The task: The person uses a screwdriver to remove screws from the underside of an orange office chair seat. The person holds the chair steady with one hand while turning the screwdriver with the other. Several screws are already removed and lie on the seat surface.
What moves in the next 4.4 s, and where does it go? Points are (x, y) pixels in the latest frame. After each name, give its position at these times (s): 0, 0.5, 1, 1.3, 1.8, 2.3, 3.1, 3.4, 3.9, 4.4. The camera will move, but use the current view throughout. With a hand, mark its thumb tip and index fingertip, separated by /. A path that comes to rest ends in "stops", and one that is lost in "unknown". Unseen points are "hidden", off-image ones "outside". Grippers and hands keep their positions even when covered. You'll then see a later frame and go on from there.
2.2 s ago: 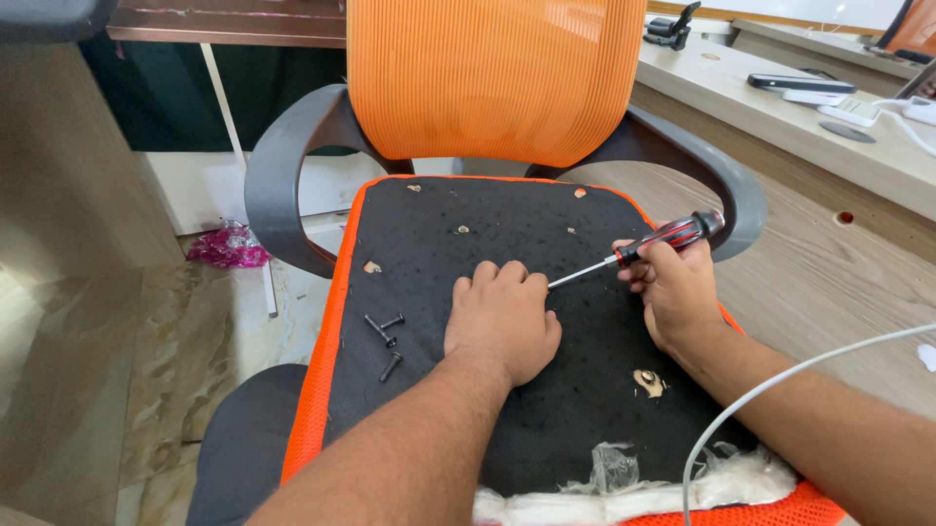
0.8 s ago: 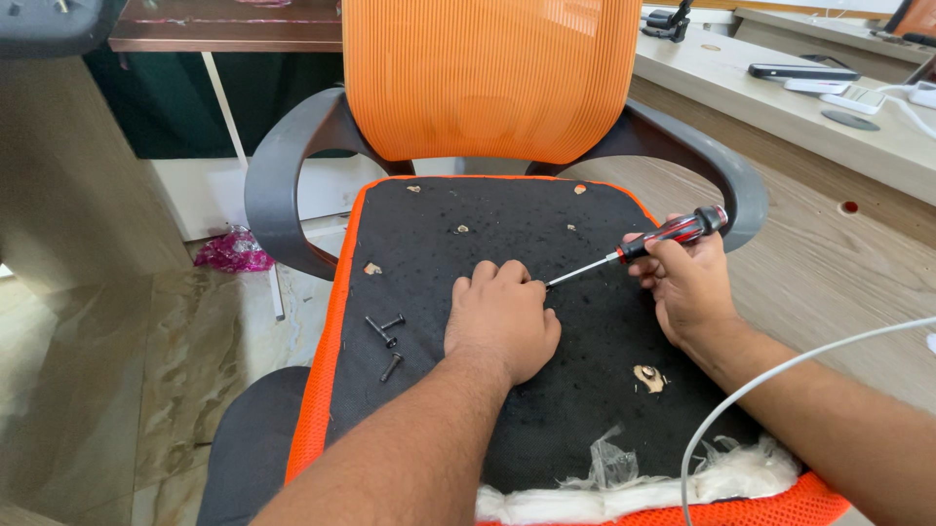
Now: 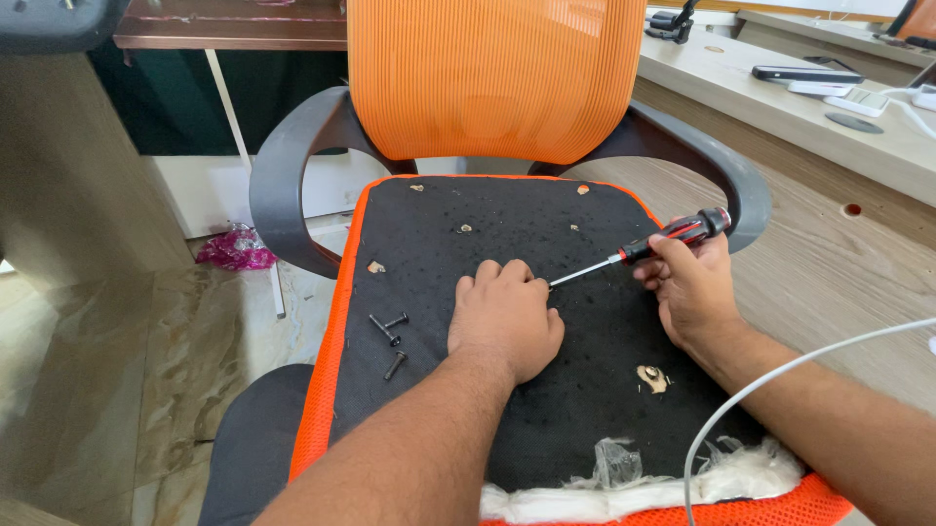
right hand: (657, 240)/(678, 223) (657, 243)/(668, 227) (659, 244)/(679, 221) (659, 242)/(684, 221) (664, 243)/(681, 224) (664, 241)/(681, 223) (658, 243)/(678, 221) (658, 233)/(694, 226) (668, 230)/(699, 228) (663, 239)/(691, 216)

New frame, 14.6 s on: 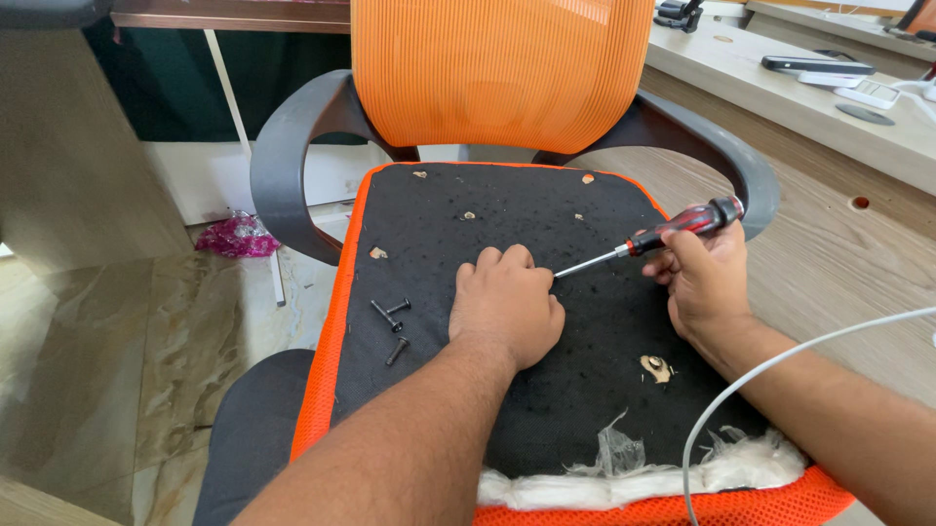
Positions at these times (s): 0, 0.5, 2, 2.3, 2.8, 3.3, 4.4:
right hand: (670, 231)/(690, 213) (677, 233)/(686, 212) (660, 227)/(662, 227) (659, 225)/(663, 222) (662, 243)/(683, 198) (649, 224)/(662, 226) (663, 235)/(666, 218)

